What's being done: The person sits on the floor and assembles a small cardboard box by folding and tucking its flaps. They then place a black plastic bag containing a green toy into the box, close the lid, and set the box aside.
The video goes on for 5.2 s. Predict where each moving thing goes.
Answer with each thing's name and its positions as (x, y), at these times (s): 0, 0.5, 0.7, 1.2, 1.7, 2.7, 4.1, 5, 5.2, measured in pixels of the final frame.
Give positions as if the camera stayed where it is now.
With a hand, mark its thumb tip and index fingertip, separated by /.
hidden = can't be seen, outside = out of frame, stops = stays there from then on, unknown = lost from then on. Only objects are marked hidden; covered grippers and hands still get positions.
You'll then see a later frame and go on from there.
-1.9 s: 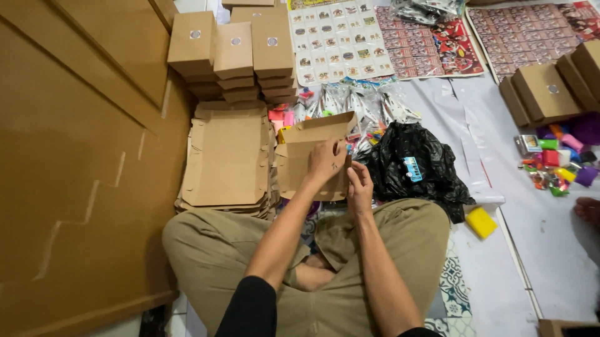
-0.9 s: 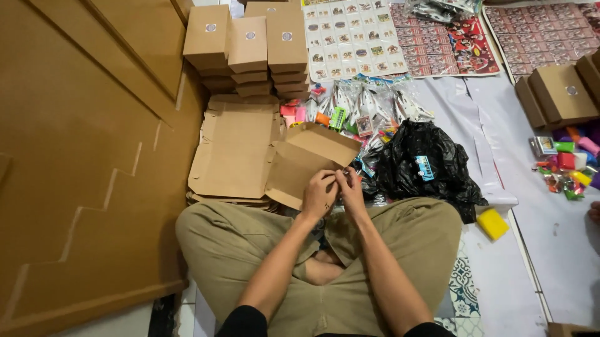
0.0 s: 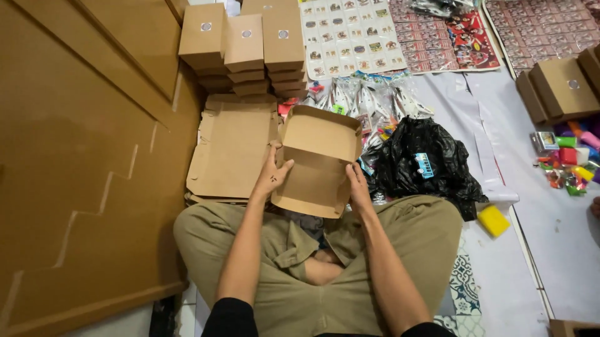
brown cardboard clamshell box: (316, 160) (315, 159) (314, 157) (320, 163) (316, 166) (313, 161) (294, 172) (296, 164) (296, 164)
left hand: (295, 160)/(283, 141) (289, 168)/(277, 151) (288, 159)/(273, 155) (286, 160)/(286, 151) (285, 154)/(279, 156) (278, 152)/(275, 154) (334, 171)/(323, 173) stops
right hand: (348, 163)/(350, 158) (347, 164)/(350, 154) (348, 164)/(349, 154) (354, 162)/(358, 153) (351, 164)/(352, 155) (346, 166)/(347, 157) (340, 168)/(337, 174) (337, 169)/(336, 170) (336, 169)/(336, 169)

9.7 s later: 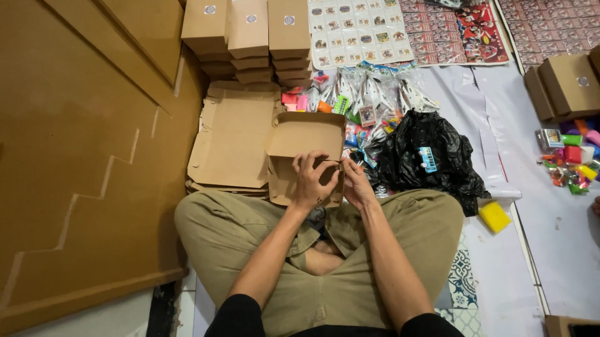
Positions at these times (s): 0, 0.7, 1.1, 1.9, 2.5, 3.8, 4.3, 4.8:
brown cardboard clamshell box: (306, 158) (306, 159) (305, 158) (307, 152) (324, 148) (342, 151) (359, 153) (352, 151)
left hand: (340, 171)/(335, 166) (344, 171)/(337, 163) (342, 171)/(337, 164) (338, 176)/(345, 158) (304, 148)/(289, 147) (317, 155)/(312, 146) (330, 168)/(323, 153) (332, 174)/(324, 168)
right hand: (345, 162)/(340, 159) (345, 159)/(339, 158) (345, 160)/(338, 157) (344, 158)/(346, 157) (363, 158)/(366, 151) (317, 171)/(315, 162) (329, 162)/(328, 161) (329, 163)/(329, 160)

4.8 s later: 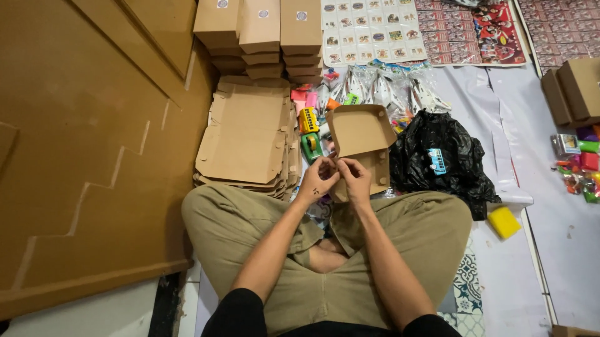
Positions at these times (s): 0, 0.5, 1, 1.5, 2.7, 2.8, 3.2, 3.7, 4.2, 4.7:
left hand: (341, 175)/(332, 168) (334, 164)/(331, 164) (332, 165)/(329, 164) (332, 164)/(327, 166) (332, 164)/(328, 165) (332, 165)/(328, 167) (331, 166)/(327, 168) (328, 158)/(331, 162) (327, 155)/(332, 151) (325, 160)/(332, 153)

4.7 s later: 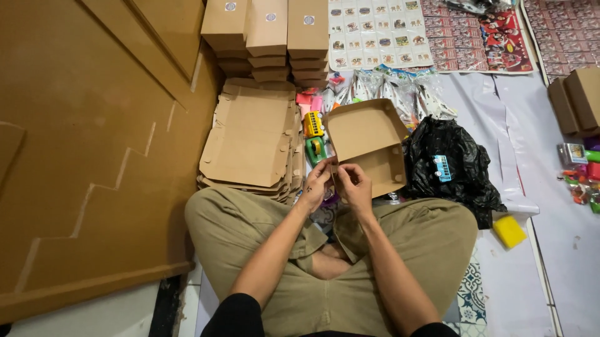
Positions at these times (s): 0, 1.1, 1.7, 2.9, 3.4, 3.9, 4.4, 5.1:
brown cardboard clamshell box: (367, 150) (363, 158) (354, 154) (355, 166) (352, 167) (341, 182) (344, 188) (337, 184)
left hand: (329, 165)/(337, 158) (331, 166)/(337, 160) (330, 161)/(331, 154) (323, 169)/(318, 159) (313, 150)/(311, 143) (302, 148)/(304, 137) (304, 153)/(303, 134) (296, 159)/(303, 135)
right hand: (339, 170)/(339, 169) (332, 169)/(334, 163) (329, 168)/(332, 161) (398, 152)/(394, 141) (394, 152)/(388, 145) (374, 163)/(372, 152) (383, 149)/(383, 149) (375, 157)/(375, 143)

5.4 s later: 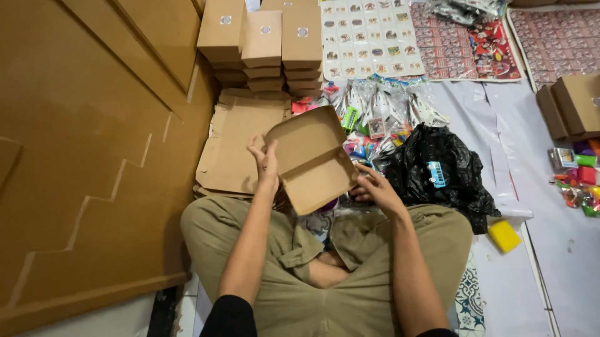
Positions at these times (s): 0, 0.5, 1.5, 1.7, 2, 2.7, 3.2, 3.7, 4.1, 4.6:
brown cardboard clamshell box: (310, 159) (290, 136) (273, 131) stops
small blue toy bus: (436, 174) (436, 174) (432, 169) (436, 167) (452, 164) (437, 167) (471, 155) (433, 167) (416, 168) (416, 168)
small black plastic bag: hidden hidden hidden hidden hidden hidden (432, 148) (334, 187) (323, 185) (356, 172)
left hand: (275, 141)/(256, 135) (275, 142)/(263, 140) (394, 183)/(398, 176) (407, 181)/(411, 173) (416, 176)/(408, 163) (413, 177)/(414, 165) (415, 154)/(408, 149) (311, 167)/(314, 164) (320, 169)/(309, 165) (308, 167)/(308, 158)
right hand: (359, 178)/(356, 165) (341, 156)/(338, 148) (422, 177)/(436, 168) (423, 172)/(442, 164) (436, 164)/(456, 160) (423, 171)/(439, 164) (458, 151)/(471, 149) (430, 159)/(450, 150) (337, 171)/(343, 159) (386, 161)/(395, 159)

